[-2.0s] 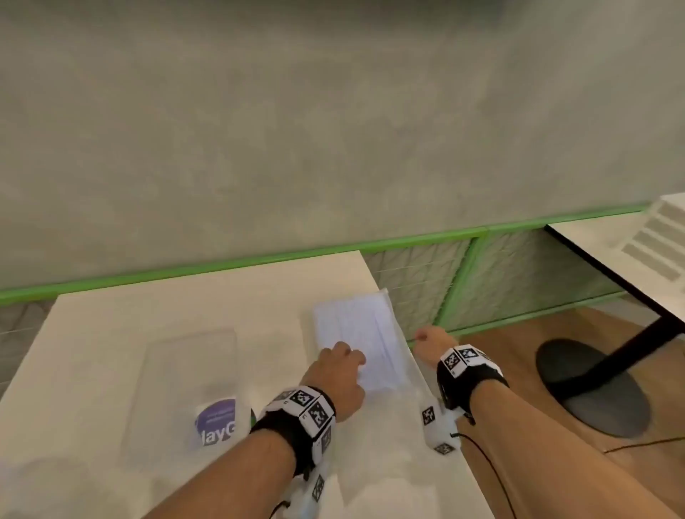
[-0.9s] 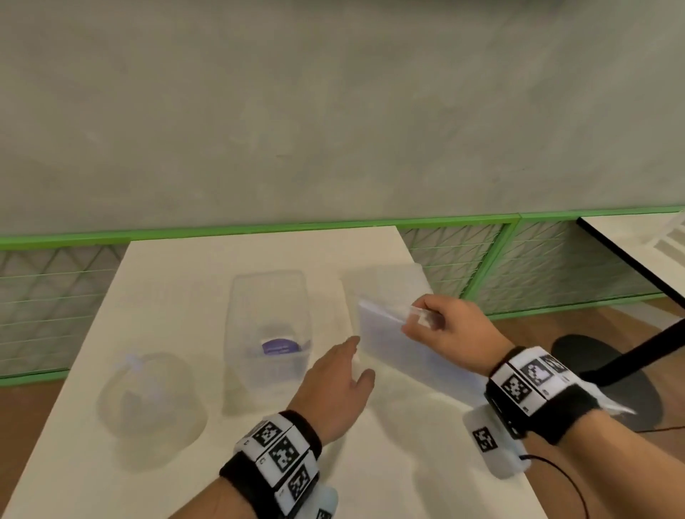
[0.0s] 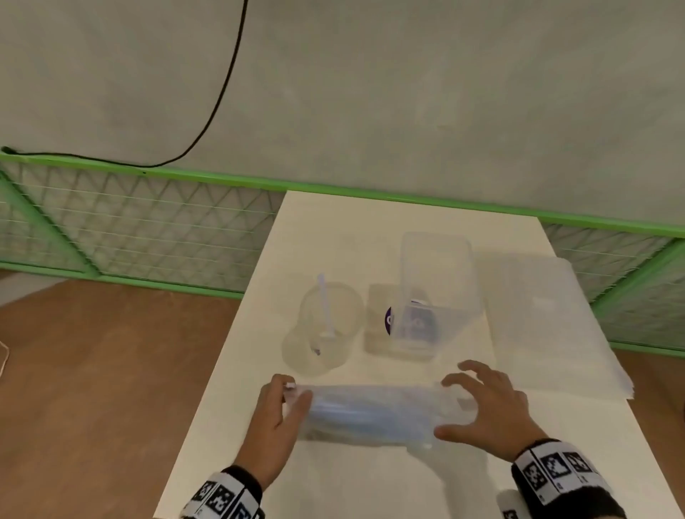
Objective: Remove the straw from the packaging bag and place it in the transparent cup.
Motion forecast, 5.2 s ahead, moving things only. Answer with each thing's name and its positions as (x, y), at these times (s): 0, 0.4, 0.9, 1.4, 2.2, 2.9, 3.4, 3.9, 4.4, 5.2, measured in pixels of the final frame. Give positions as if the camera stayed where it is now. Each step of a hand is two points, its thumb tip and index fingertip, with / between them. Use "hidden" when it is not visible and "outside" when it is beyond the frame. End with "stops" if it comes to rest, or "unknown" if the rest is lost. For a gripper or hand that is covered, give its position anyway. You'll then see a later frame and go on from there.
clear plastic bag of straws: (372, 414) (384, 410) (405, 400) (394, 415) (388, 417) (382, 392) (386, 397) (363, 405) (375, 401) (376, 410)
left hand: (312, 394)/(303, 394) (324, 374)/(322, 369) (328, 373)/(331, 354) (316, 382)/(316, 365) (320, 395)/(325, 388) (303, 415)/(311, 411) (299, 414)/(303, 411) (260, 408)/(278, 412) (294, 389)/(296, 383) (318, 427)/(327, 435)
right hand: (437, 435)/(440, 387) (448, 417)/(450, 400) (476, 398)/(478, 379) (459, 400)/(456, 387) (467, 411)/(466, 383) (471, 420)/(472, 417) (338, 418)/(335, 397) (409, 388)/(412, 392) (486, 384)/(485, 379) (488, 449)/(449, 439)

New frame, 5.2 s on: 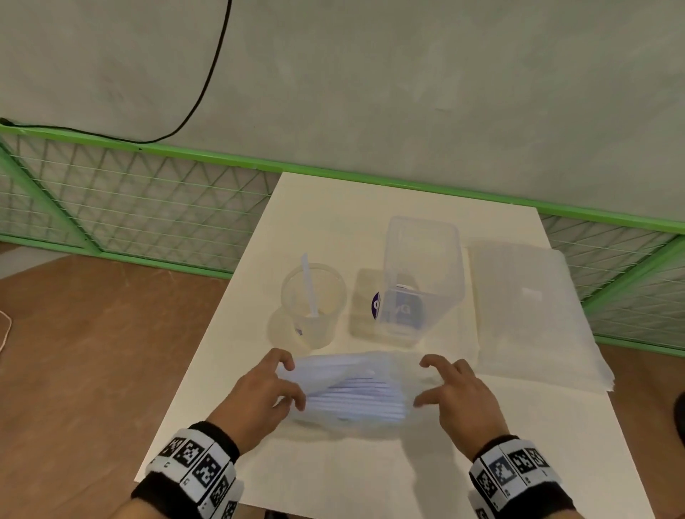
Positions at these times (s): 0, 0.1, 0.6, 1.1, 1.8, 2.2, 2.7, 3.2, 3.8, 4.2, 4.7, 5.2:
clear plastic bag of straws: (351, 390) (351, 389) (344, 390) (358, 387) (376, 397) (392, 392) (396, 371) (384, 382) (383, 388) stops
left hand: (294, 403)/(301, 411) (286, 411)/(299, 413) (276, 407)/(303, 342) (299, 400)/(323, 338) (299, 413)/(334, 345) (301, 424)/(351, 360) (308, 413)/(340, 333) (309, 413)/(339, 347) (304, 419)/(335, 391) (301, 412)/(326, 359) (301, 408)/(322, 354) (303, 408)/(322, 352)
right hand: (461, 432)/(423, 420) (463, 421)/(418, 390) (422, 411)/(397, 353) (425, 414)/(407, 339) (463, 418)/(429, 362) (474, 420)/(444, 361) (475, 407)/(456, 341) (407, 436)/(387, 419) (363, 460)/(350, 434) (364, 461)/(359, 446) (358, 468)/(356, 451) (366, 479)/(356, 448)

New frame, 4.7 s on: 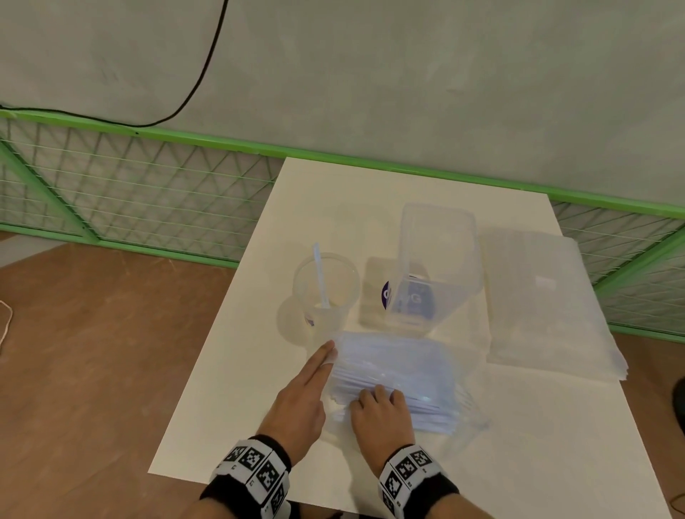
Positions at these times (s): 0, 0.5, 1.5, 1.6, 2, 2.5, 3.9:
clear plastic bag of straws: (394, 380) (394, 381) (377, 371) (377, 371) (383, 387) (381, 384) (383, 375)
small bunch of pale blue straws: hidden hidden (402, 395) (402, 390) (398, 334) (343, 249) (315, 272)
right hand: (372, 458)/(370, 441) (380, 469)/(369, 438) (384, 365)/(382, 389) (371, 371)/(377, 391) (379, 317)/(384, 333) (312, 240)/(336, 236) (368, 450)/(359, 422)

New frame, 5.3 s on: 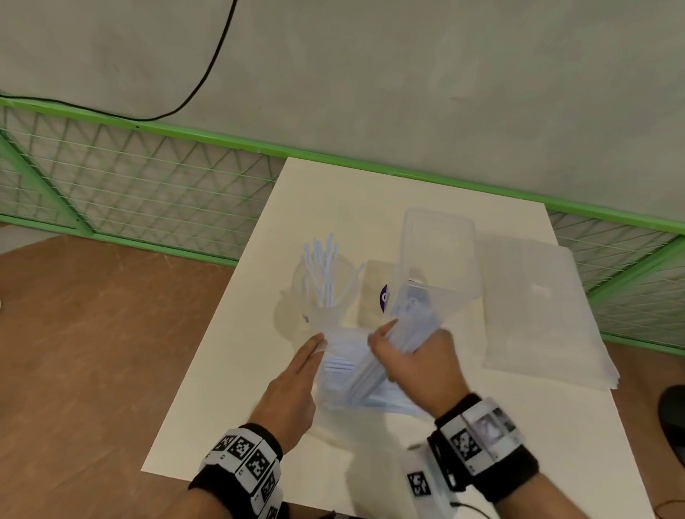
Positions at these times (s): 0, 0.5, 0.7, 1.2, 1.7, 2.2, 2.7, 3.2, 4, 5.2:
clear plastic bag of straws: (369, 375) (375, 378) (376, 383) (368, 374) (394, 360) (386, 368) (388, 369) (389, 370) (344, 382) (381, 378)
bunch of pale blue straws: (391, 352) (357, 229) (338, 258) (325, 277) stops
single pale blue straw: hidden (306, 328) (306, 328) (306, 328) hidden hidden hidden (220, 330) hidden hidden
left hand: (304, 394)/(326, 337) (309, 390)/(326, 333) (309, 390)/(328, 335) (302, 393)/(328, 335) (299, 404)/(322, 358) (291, 427)/(323, 386) (289, 502)/(318, 429) (294, 462)/(320, 411) (295, 395)/(328, 334) (310, 403)/(338, 339)
right hand: (376, 337)/(388, 353) (347, 216)/(353, 229) (316, 248)/(335, 253) (368, 280)/(359, 280) (311, 334)/(305, 325) (312, 349)/(309, 346) (294, 350)/(290, 342) (241, 339)/(238, 338) (355, 348)/(336, 352) (372, 447)/(369, 436)

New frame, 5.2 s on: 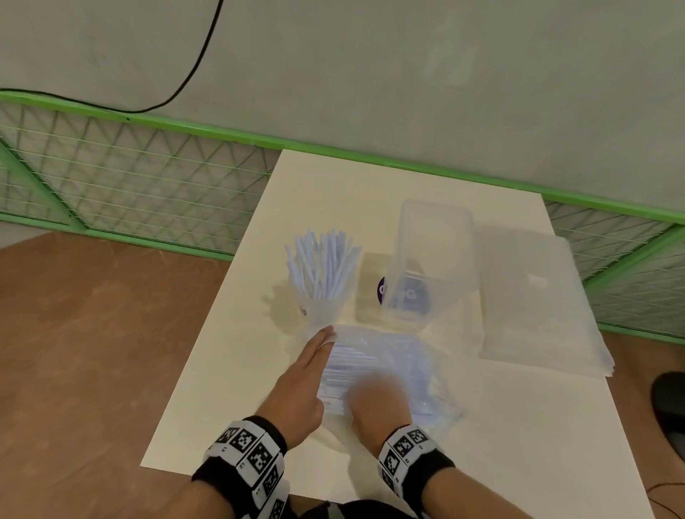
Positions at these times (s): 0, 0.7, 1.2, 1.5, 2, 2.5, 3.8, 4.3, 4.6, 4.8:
clear plastic bag of straws: (380, 369) (370, 363) (371, 374) (368, 378) (361, 372) (365, 373) (347, 383) (376, 366) stops
bunch of pale blue straws: hidden (401, 386) (396, 225) (334, 256) (319, 261) (310, 269) (330, 268) stops
left hand: (309, 395)/(337, 331) (297, 386)/(328, 323) (295, 388)/(325, 325) (295, 386)/(325, 323) (291, 385)/(323, 322) (289, 392)/(317, 328) (294, 393)/(320, 331) (296, 396)/(328, 332) (301, 400)/(330, 335) (302, 400)/(330, 334)
right hand: (372, 438)/(368, 427) (370, 373)/(377, 390) (377, 206)/(374, 220) (305, 241)/(325, 231) (296, 288)/(334, 223) (290, 252)/(297, 225) (316, 328)/(308, 337) (380, 397)/(366, 381) (365, 434)/(358, 416) (361, 398)/(354, 388)

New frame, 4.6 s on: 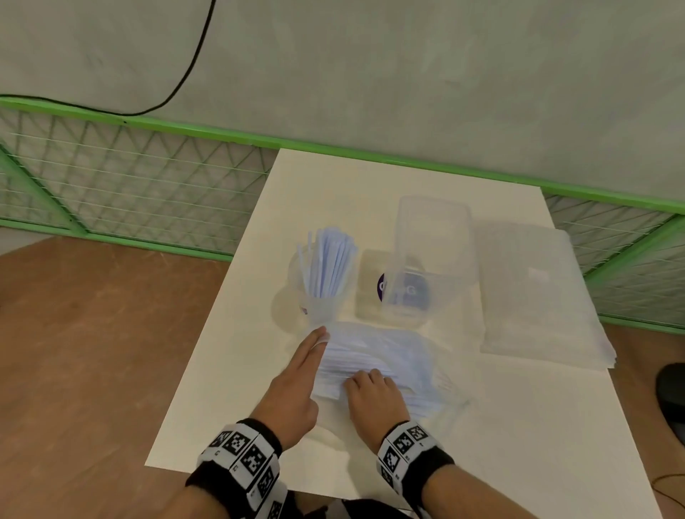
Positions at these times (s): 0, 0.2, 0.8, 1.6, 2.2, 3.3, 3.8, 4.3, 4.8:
clear plastic bag of straws: (380, 366) (380, 365) (380, 362) (372, 357) (366, 366) stops
bunch of pale blue straws: hidden hidden hidden (391, 383) (351, 217) (305, 261) (317, 259) (320, 268) (313, 265)
left hand: (302, 397)/(330, 332) (303, 398)/(330, 332) (301, 395)/(327, 329) (299, 385)/(326, 322) (295, 387)/(322, 324) (288, 393)/(314, 326) stops
right hand: (368, 430)/(360, 413) (362, 394)/(356, 385) (358, 394)/(350, 378) (365, 384)/(377, 393) (327, 216)/(332, 225) (280, 255)/(297, 214) (308, 219)/(306, 219) (305, 240)/(313, 235) (294, 246)/(297, 230)

